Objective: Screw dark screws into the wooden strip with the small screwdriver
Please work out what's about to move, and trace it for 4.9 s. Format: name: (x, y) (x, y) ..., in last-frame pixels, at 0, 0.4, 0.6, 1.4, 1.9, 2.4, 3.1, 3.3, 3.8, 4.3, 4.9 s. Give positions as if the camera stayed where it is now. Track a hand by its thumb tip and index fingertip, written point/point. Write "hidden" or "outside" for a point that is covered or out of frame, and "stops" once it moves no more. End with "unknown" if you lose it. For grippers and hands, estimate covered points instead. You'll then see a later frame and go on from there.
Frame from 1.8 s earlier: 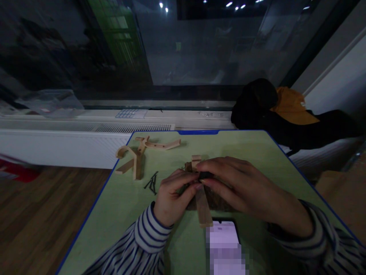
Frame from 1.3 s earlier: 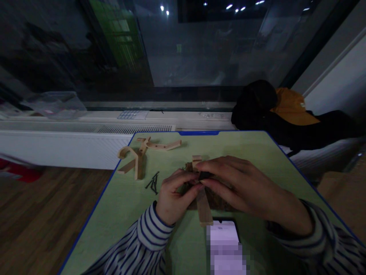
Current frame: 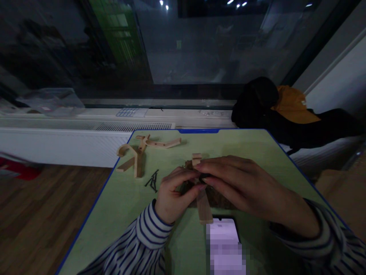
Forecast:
left hand: (201, 185)/(202, 176) (202, 183)/(204, 178) (200, 184)/(203, 177) (202, 183)/(203, 176) (201, 183)/(202, 177) (190, 176)/(197, 172) (199, 184)/(203, 173) (203, 185)/(205, 176) (202, 182)/(204, 176) (201, 181)/(203, 178) (205, 183)/(205, 178)

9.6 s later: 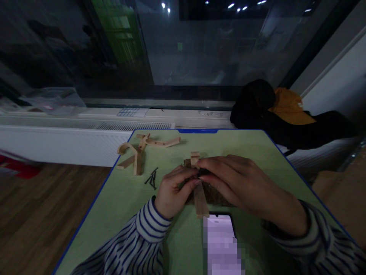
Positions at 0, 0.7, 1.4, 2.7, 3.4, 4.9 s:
right hand: (206, 180)/(196, 166) (210, 182)/(194, 165) (207, 184)/(192, 170) (208, 180)/(195, 169) (207, 181)/(195, 158) (208, 180)/(196, 168)

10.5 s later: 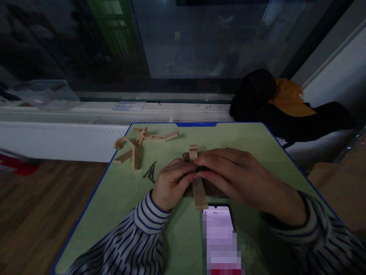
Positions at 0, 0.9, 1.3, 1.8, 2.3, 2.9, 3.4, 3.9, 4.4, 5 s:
left hand: (197, 175)/(201, 169) (196, 174)/(201, 168) (199, 175)/(200, 168) (199, 175)/(199, 169) (198, 174)/(200, 167) (198, 197)/(194, 189) (208, 222)/(209, 210) (206, 218)/(212, 210) (206, 218)/(208, 212) (209, 221)/(207, 213)
right hand: (202, 177)/(193, 162) (205, 173)/(192, 161) (203, 172)/(193, 160) (205, 174)/(192, 163) (203, 174)/(194, 161) (208, 176)/(198, 161) (209, 175)/(201, 161) (221, 178)/(198, 164) (214, 179)/(196, 167) (212, 178)/(197, 168)

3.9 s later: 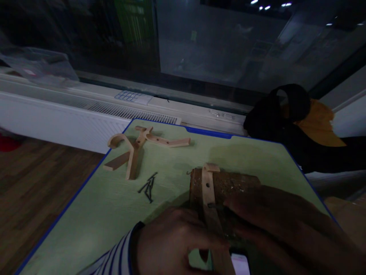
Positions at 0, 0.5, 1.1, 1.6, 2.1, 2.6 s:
small black screwdriver: (233, 214) (232, 215) (233, 215) (236, 214) (243, 208) (237, 215)
left hand: outside/(234, 273) outside outside outside (206, 207)/(211, 201) (224, 216)/(224, 206)
right hand: (255, 229)/(232, 208) (251, 235)/(229, 214) (250, 236)/(230, 215) (248, 227)/(228, 205) (261, 224)/(237, 189) (244, 225)/(225, 200)

